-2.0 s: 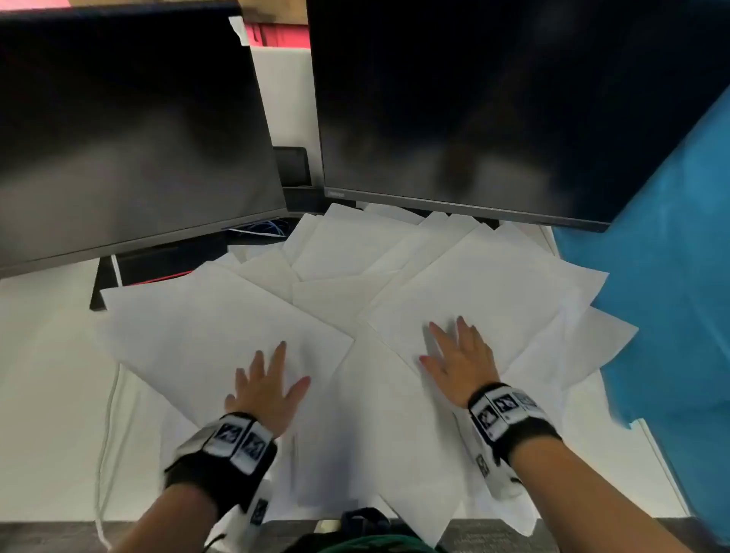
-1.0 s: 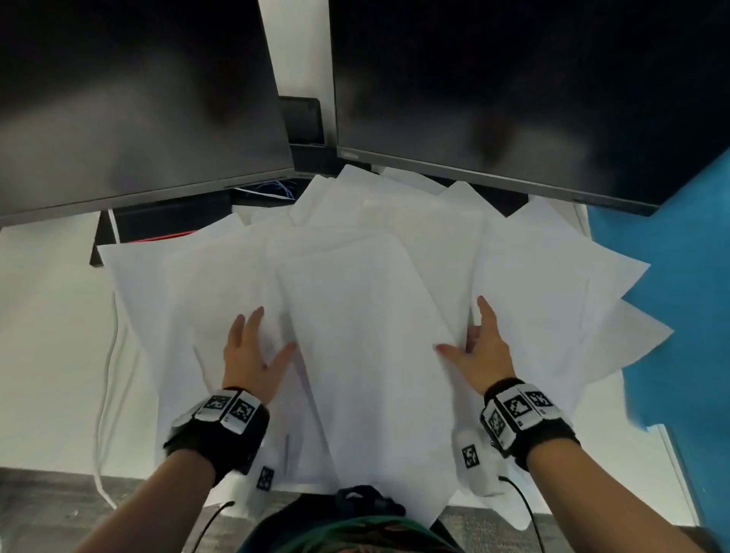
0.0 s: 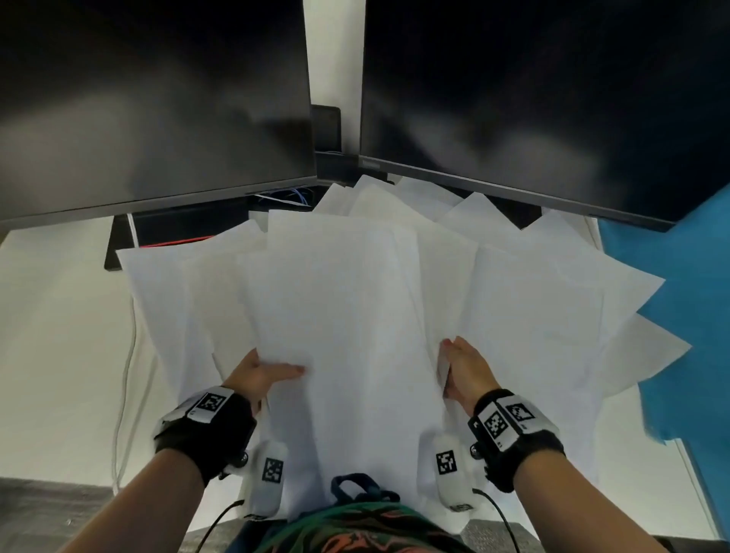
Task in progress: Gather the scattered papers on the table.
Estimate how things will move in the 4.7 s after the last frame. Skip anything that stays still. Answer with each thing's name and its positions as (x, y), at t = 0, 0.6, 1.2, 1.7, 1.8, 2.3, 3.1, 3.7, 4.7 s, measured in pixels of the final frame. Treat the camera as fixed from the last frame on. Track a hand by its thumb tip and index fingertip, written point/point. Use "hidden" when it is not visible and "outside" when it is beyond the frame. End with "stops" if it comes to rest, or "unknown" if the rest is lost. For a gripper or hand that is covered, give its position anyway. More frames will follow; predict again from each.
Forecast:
stack of white papers: (348, 353) (364, 350) (363, 359) (360, 350) (348, 348) (323, 348) (232, 321) (250, 368) (273, 368)
left hand: (304, 375)/(304, 353) (291, 346)/(278, 326) (236, 339)/(179, 325) (253, 347)/(250, 339) (259, 357)/(253, 348) (290, 350)/(274, 343) (173, 329)/(173, 319) (189, 387)/(186, 376) (237, 376)/(237, 360)
right hand: (441, 335)/(440, 335) (410, 345)/(413, 342) (411, 347)/(415, 348) (412, 343)/(411, 338) (415, 342)/(413, 335) (371, 345)/(370, 328) (396, 351)/(399, 332) (339, 317)/(355, 302) (354, 342)/(339, 333)

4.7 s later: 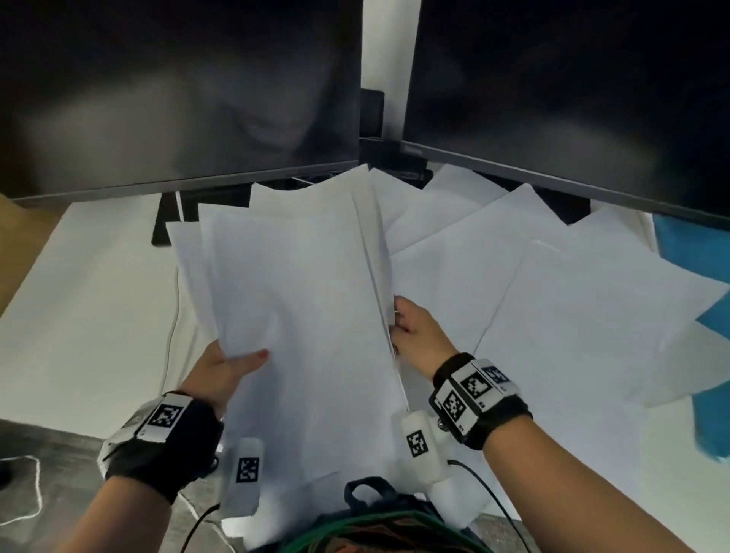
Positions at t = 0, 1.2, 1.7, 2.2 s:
stack of white papers: (308, 348) (360, 305) (358, 323) (341, 318)
few white paper sheets: (570, 348) (532, 349) (530, 344) (527, 355)
left hand: (273, 353)/(273, 338) (304, 299)/(310, 290) (309, 314)/(315, 308) (294, 309)/(297, 298)
right hand: (389, 329)/(374, 319) (576, 370)/(595, 374) (573, 362)/(569, 362) (581, 360)/(583, 361)

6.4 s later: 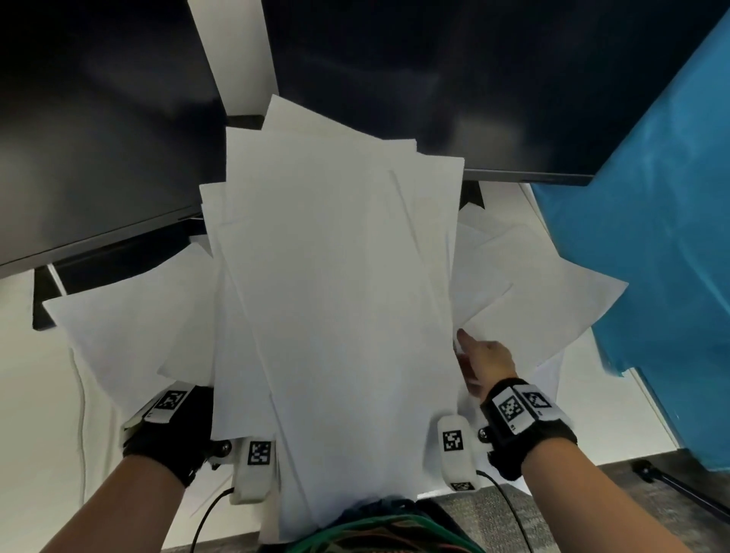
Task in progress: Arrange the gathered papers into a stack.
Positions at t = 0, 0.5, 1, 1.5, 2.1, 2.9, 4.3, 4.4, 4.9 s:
stack of white papers: (336, 325) (330, 329) (354, 330) (361, 340) (376, 335) (381, 346) (369, 345) (367, 355) (343, 360)
bunch of white paper sheets: (536, 302) (536, 302) (536, 302) (536, 302) (536, 302) (536, 302) (536, 302) (536, 302) (510, 312)
right hand: (459, 325)/(457, 349) (440, 324)/(440, 330) (434, 302)/(425, 296) (421, 325)/(416, 307) (450, 343)/(432, 323) (442, 344)/(440, 331) (413, 361)/(415, 341) (411, 355)/(414, 340) (524, 336)/(568, 339)

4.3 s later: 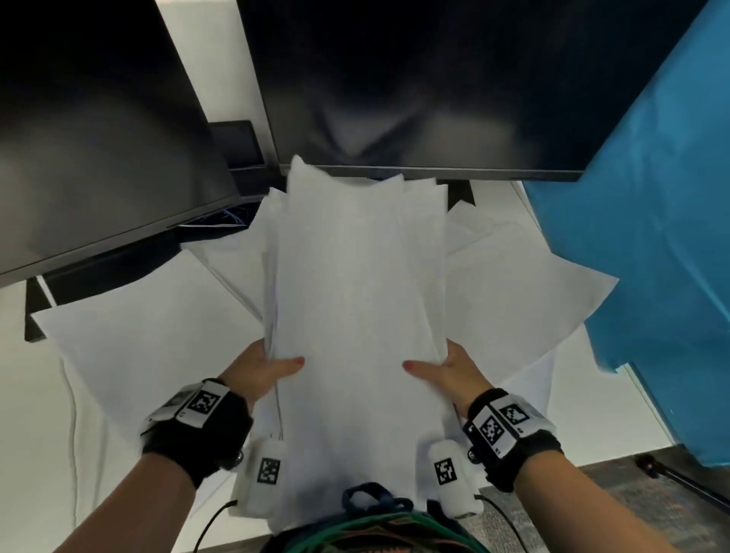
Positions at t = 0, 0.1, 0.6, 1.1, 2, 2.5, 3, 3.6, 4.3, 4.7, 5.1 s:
stack of white papers: (359, 348) (357, 358) (335, 363) (332, 359) (332, 353) (335, 357) (332, 352) (350, 342) (375, 336) (379, 341) (410, 324)
bunch of white paper sheets: (519, 302) (519, 302) (499, 311) (490, 308) (490, 306) (531, 229) (595, 116) (369, 317) hidden hidden hidden
left hand: (305, 358)/(309, 349) (304, 358)/(303, 349) (276, 374)/(279, 365) (275, 375)/(279, 364) (277, 376)/(279, 367) (278, 373)/(279, 359) (279, 372)/(277, 359) (289, 376)/(291, 357) (315, 358)/(313, 344) (316, 354)/(314, 337) (195, 392)/(159, 373)
right hand: (403, 363)/(406, 343) (401, 357)/(404, 342) (516, 334)/(561, 337) (515, 343)/(522, 345) (523, 338)/(522, 337) (604, 282)/(586, 287) (693, 176)/(667, 205) (442, 312)/(432, 312) (423, 350)/(425, 331) (428, 354)/(426, 346) (451, 333)/(456, 330)

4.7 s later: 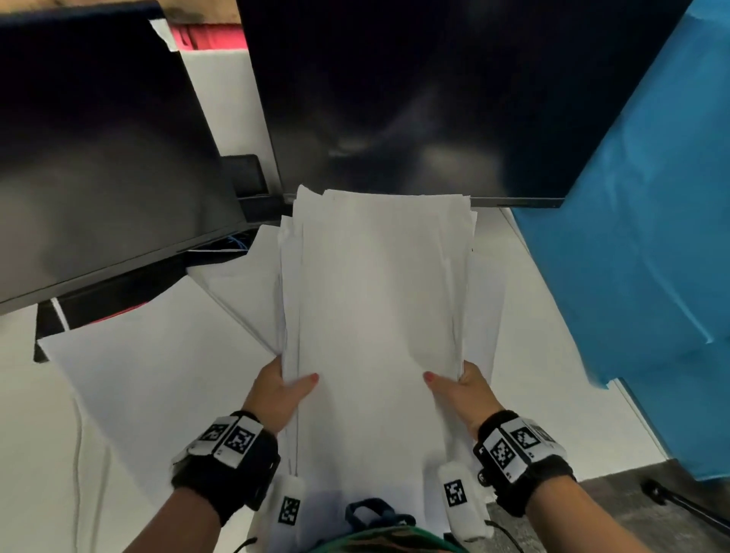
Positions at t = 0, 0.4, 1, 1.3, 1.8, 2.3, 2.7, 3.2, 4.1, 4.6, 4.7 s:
stack of white papers: (376, 359) (407, 343) (396, 343) (401, 345) (408, 339) (419, 334) (407, 343) (400, 349) (394, 360) stops
bunch of white paper sheets: (165, 371) (165, 371) (190, 382) (211, 369) (220, 354) (226, 346) (242, 326) (243, 321) (223, 331) (189, 388) (169, 396)
left hand: (316, 372)/(314, 355) (198, 411)/(164, 392) (173, 427)/(154, 413) (209, 397)/(186, 382) (216, 390)/(143, 380) (163, 391)/(159, 387) (254, 356)/(234, 354) (270, 350)/(244, 346) (188, 367)/(182, 355) (124, 402)/(136, 390) (87, 404)/(99, 393)
right hand: (424, 372)/(422, 364) (446, 351)/(451, 348) (433, 358)/(438, 351) (425, 355)/(437, 349) (437, 360)/(434, 350) (443, 359)/(436, 349) (438, 361)/(434, 352) (438, 359)/(437, 350) (432, 363)/(435, 355) (431, 365)/(435, 360) (428, 366)/(429, 363)

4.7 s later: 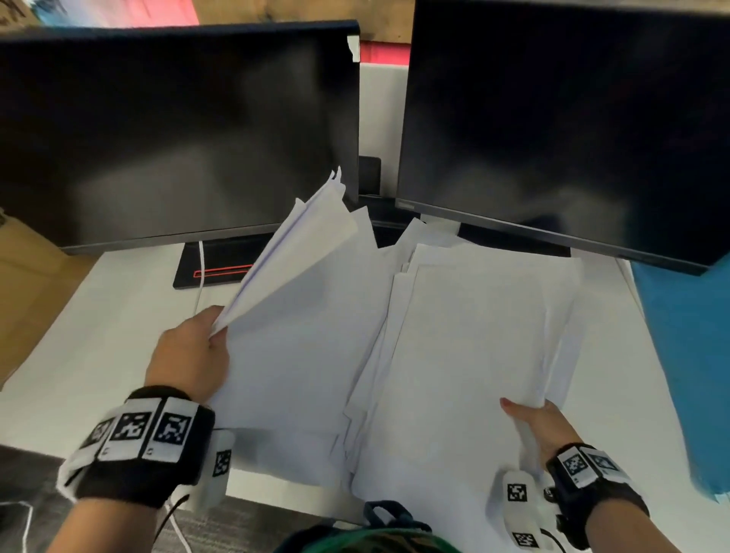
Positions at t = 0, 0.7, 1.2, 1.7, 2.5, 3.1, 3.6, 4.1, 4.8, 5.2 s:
stack of white papers: (456, 382) (494, 383) (419, 382) (432, 371) (421, 372) (414, 365) (418, 374) (345, 340) (319, 342) (334, 350)
bunch of white paper sheets: (302, 331) (371, 322) (397, 375) hidden hidden hidden hidden hidden hidden hidden
few white paper sheets: hidden hidden hidden hidden hidden (553, 336) (553, 336) (553, 336) (464, 298) (454, 286)
left hand: (214, 326)/(222, 321) (283, 338)/(286, 333) (334, 364)/(313, 349) (374, 357)/(360, 337) (353, 354)/(356, 340) (353, 346)/(348, 330) (382, 365)/(365, 353) (291, 359)/(279, 350) (277, 363)/(264, 358) (299, 365)/(285, 357)
right hand: (498, 399)/(499, 396) (497, 401)/(502, 397) (494, 413)/(492, 396) (491, 386)/(480, 392) (517, 361)/(514, 356) (470, 362)/(484, 343) (462, 366)/(472, 343) (539, 389)/(598, 388) (476, 342)/(495, 342) (456, 322)/(480, 330)

